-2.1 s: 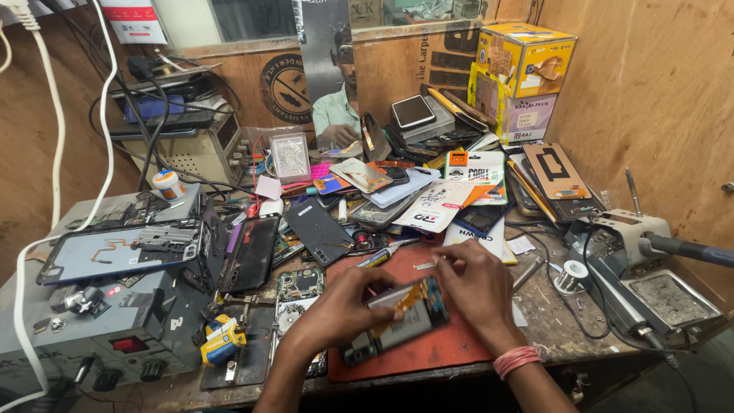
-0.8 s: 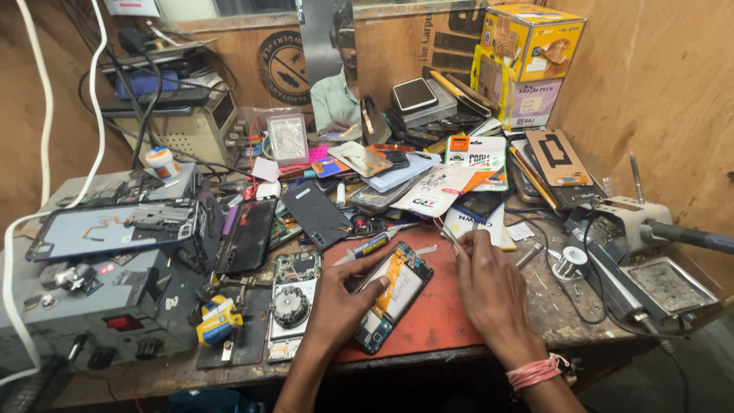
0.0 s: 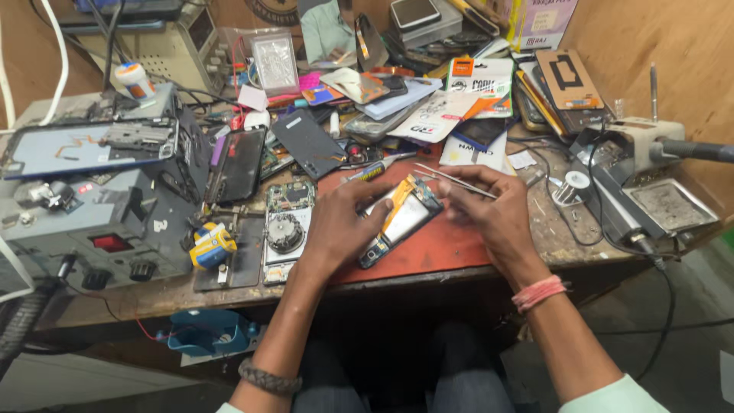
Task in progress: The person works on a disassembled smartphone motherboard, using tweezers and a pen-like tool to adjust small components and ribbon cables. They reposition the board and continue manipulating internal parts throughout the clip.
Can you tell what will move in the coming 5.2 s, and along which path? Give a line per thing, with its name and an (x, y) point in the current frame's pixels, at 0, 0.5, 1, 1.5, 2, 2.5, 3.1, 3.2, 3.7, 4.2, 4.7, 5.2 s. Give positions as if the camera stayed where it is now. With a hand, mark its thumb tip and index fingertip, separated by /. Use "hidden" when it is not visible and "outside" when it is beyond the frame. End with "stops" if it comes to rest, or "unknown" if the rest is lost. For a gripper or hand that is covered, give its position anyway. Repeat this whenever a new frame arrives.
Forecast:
metal tweezers: (456, 181) (458, 197) (446, 194) (459, 201) (446, 203) (429, 202) (425, 216) (424, 210) (488, 132) (464, 179) (430, 213) (423, 214)
left hand: (389, 204)/(389, 184) (377, 197)/(386, 183) (366, 202)/(384, 184) (396, 251)/(389, 189) (393, 247)/(375, 169) (372, 242)/(374, 176) (371, 239)/(373, 178) (370, 241)/(372, 179) stops
right hand: (444, 186)/(442, 173) (435, 204)/(440, 195) (436, 206)/(435, 192) (442, 207)/(445, 195) (430, 214)/(424, 199) (413, 217)/(404, 208) (407, 230)/(402, 217) (400, 219)/(396, 207) (504, 140)/(500, 130) (449, 183)/(442, 174) (411, 225)/(408, 217) (407, 227)/(401, 219)

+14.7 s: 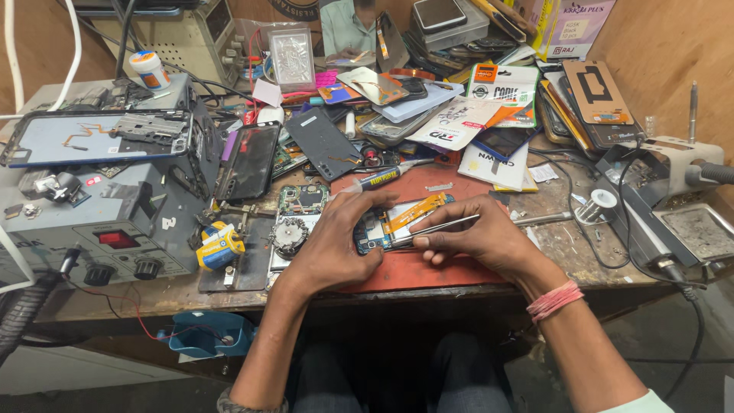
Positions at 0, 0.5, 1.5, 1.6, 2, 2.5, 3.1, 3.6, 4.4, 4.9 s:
metal tweezers: (436, 228) (435, 227) (435, 228) (435, 227) (439, 223) (437, 233) (436, 229) (452, 235) (439, 248) (439, 249)
left hand: (375, 251)/(390, 194) (375, 251)/(390, 195) (375, 250)/(390, 198) (375, 251)/(390, 199) (374, 252)/(389, 199) (375, 248)/(388, 197) (378, 249)/(387, 197) (391, 243)/(375, 187) (384, 247)/(377, 193) (383, 247)/(377, 194)

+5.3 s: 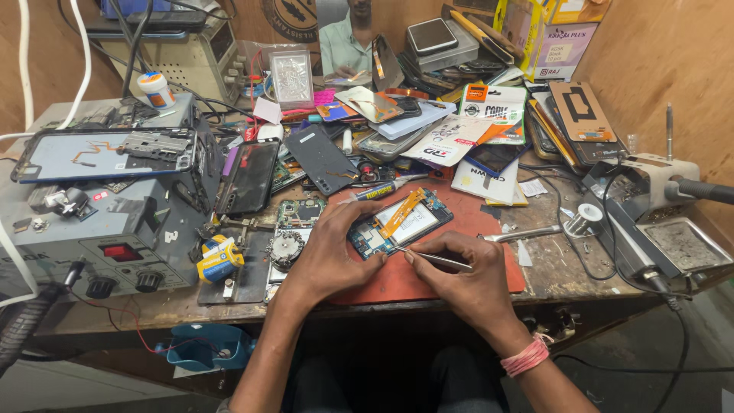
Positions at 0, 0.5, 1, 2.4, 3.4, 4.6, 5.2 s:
opened smartphone with orange ribbon cable: (400, 224) (398, 224) (398, 223) (404, 233) (420, 202) stops
metal tweezers: (434, 258) (432, 257) (434, 256) (501, 202) hidden hidden hidden
left hand: (380, 257)/(374, 205) (380, 256)/(374, 205) (379, 257)/(374, 207) (381, 265)/(387, 216) (423, 227)/(415, 174) (410, 201)/(395, 186) (413, 200)/(397, 181)
right hand: (412, 256)/(415, 249) (411, 256)/(415, 249) (413, 256)/(414, 250) (476, 199)/(477, 191) (458, 191)/(452, 163) (446, 184)/(433, 176) (448, 186)/(440, 181)

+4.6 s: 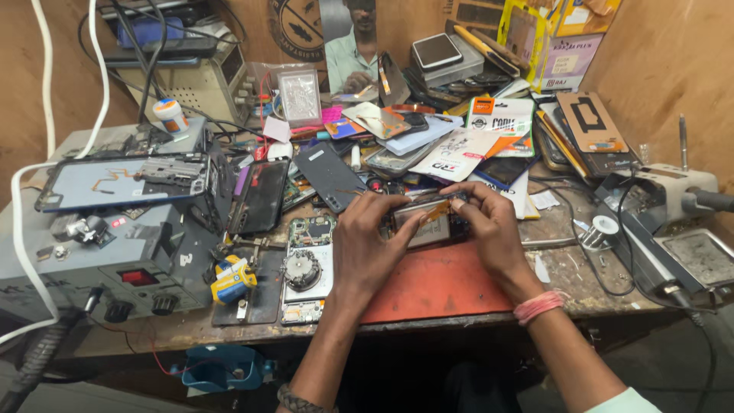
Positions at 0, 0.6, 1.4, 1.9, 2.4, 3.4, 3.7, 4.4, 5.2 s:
right hand: (454, 199)/(441, 191) (456, 201)/(449, 196) (455, 211)/(444, 201) (452, 209)/(446, 203) (451, 207)/(442, 199) (447, 217)/(443, 199) stops

